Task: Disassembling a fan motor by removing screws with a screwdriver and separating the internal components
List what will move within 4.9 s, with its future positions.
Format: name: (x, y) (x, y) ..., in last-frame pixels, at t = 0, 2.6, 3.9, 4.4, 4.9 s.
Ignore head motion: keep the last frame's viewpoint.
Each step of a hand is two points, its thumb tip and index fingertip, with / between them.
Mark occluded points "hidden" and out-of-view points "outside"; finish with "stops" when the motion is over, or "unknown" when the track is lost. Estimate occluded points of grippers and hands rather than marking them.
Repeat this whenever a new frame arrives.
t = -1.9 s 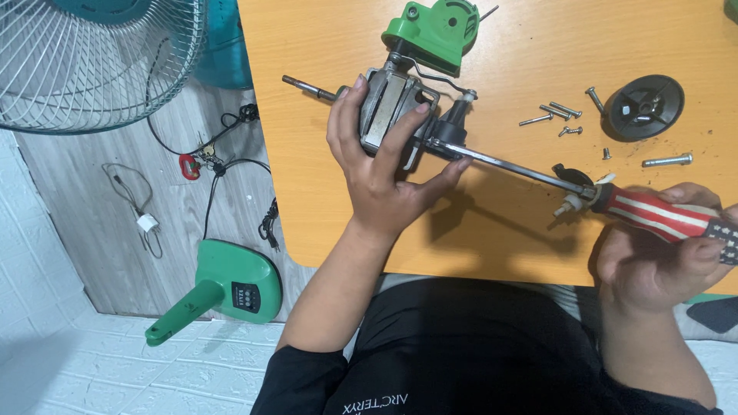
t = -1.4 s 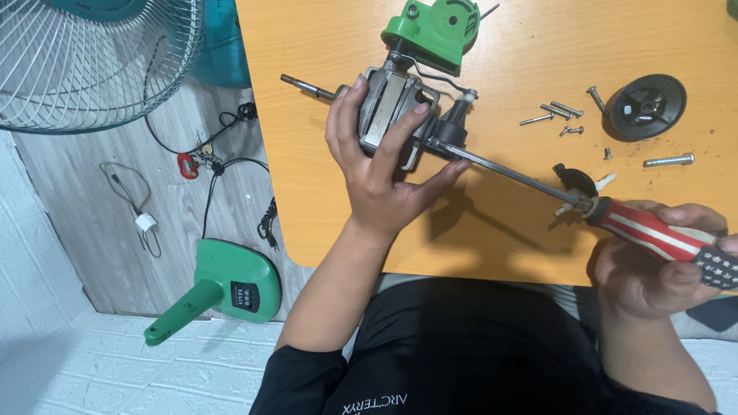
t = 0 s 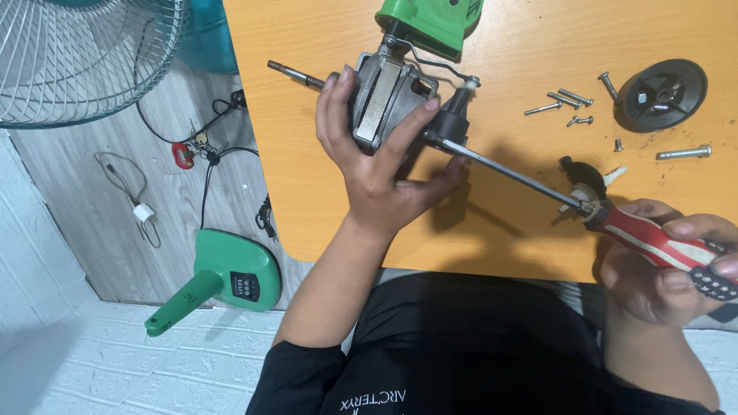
screwdriver with American flag handle: (595, 213) (613, 215) (599, 223) (615, 201) (607, 206)
left hand: (463, 149)/(431, 106) (448, 151)/(418, 102) (444, 153)/(407, 99) (447, 152)/(421, 102) (447, 156)/(421, 104)
right hand: (672, 272)/(705, 259) (714, 249)/(715, 266) (694, 310)/(711, 253) (693, 237)/(699, 263) (734, 259)/(712, 226)

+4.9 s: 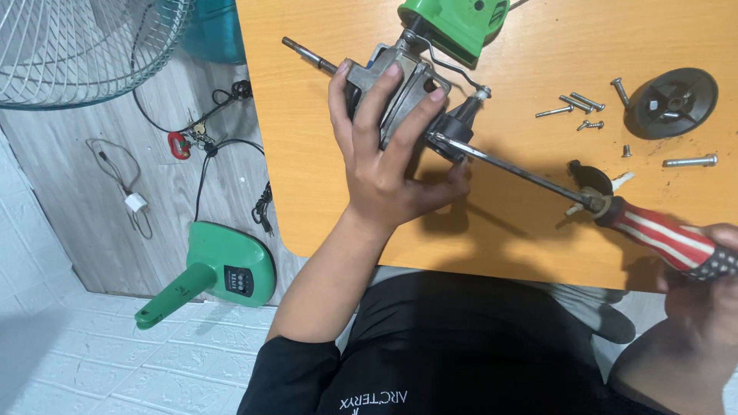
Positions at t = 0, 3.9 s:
screwdriver with American flag handle: (607, 210) (622, 217)
right hand: (729, 265)/(707, 232) (717, 280)/(708, 231)

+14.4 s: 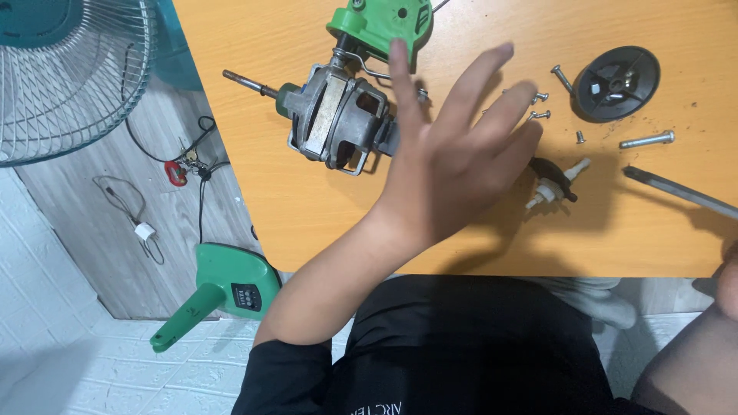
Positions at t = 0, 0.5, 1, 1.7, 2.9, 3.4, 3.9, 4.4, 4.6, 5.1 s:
screwdriver with American flag handle: hidden hidden (698, 245) (640, 257) (629, 263) (622, 261) (623, 267) (611, 260) (616, 261) (618, 248)
short silver screw: hidden hidden hidden hidden (410, 248) (410, 251) (404, 237) (408, 244) (413, 252) (439, 238)
left hand: (515, 114)/(510, 143) (520, 98)/(523, 140) (485, 216)/(469, 216) (417, 249)/(413, 236) (400, 244)/(399, 218) (402, 244)/(398, 218) (397, 233)/(395, 212) (401, 243)/(396, 236) (402, 254)/(402, 238) (431, 212)/(383, 176)

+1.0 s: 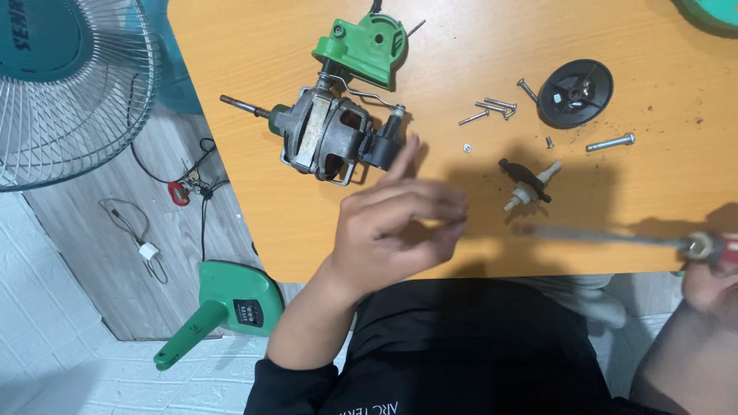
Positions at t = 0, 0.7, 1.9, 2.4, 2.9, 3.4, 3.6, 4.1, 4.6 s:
screwdriver with American flag handle: (692, 246) (633, 259) (623, 265) (614, 263) (617, 270) (603, 262) (607, 263) (607, 251) (604, 213)
short silver screw: hidden hidden (400, 256) (401, 259) (395, 245) (398, 251) (402, 259) (435, 247) (428, 180)
left hand: (468, 222)/(452, 223) (407, 256)/(402, 243) (391, 252)/(389, 227) (393, 252)/(388, 228) (389, 242)/(385, 222) (392, 251)/(386, 245) (392, 261)/(391, 245) (419, 220)/(371, 188) (393, 166)/(372, 132)
right hand: (737, 259)/(735, 217) (727, 276)/(715, 247) (735, 296)/(716, 254) (734, 294)/(696, 241) (718, 258)/(721, 282) (716, 296)/(693, 245) (719, 284)/(707, 242) (712, 260)/(687, 234) (698, 235)/(679, 201)

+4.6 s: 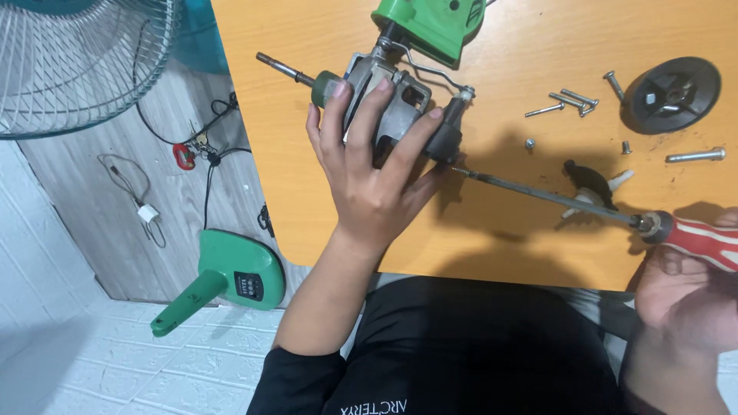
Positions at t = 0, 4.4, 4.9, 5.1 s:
screwdriver with American flag handle: (652, 226) hidden (607, 228) (614, 219)
metal fan motor with green bracket: (378, 106) (348, 111) (341, 112) (345, 116)
left hand: (452, 155)/(434, 114) (432, 158)/(386, 99) (423, 153)/(382, 102) (421, 147)/(381, 104)

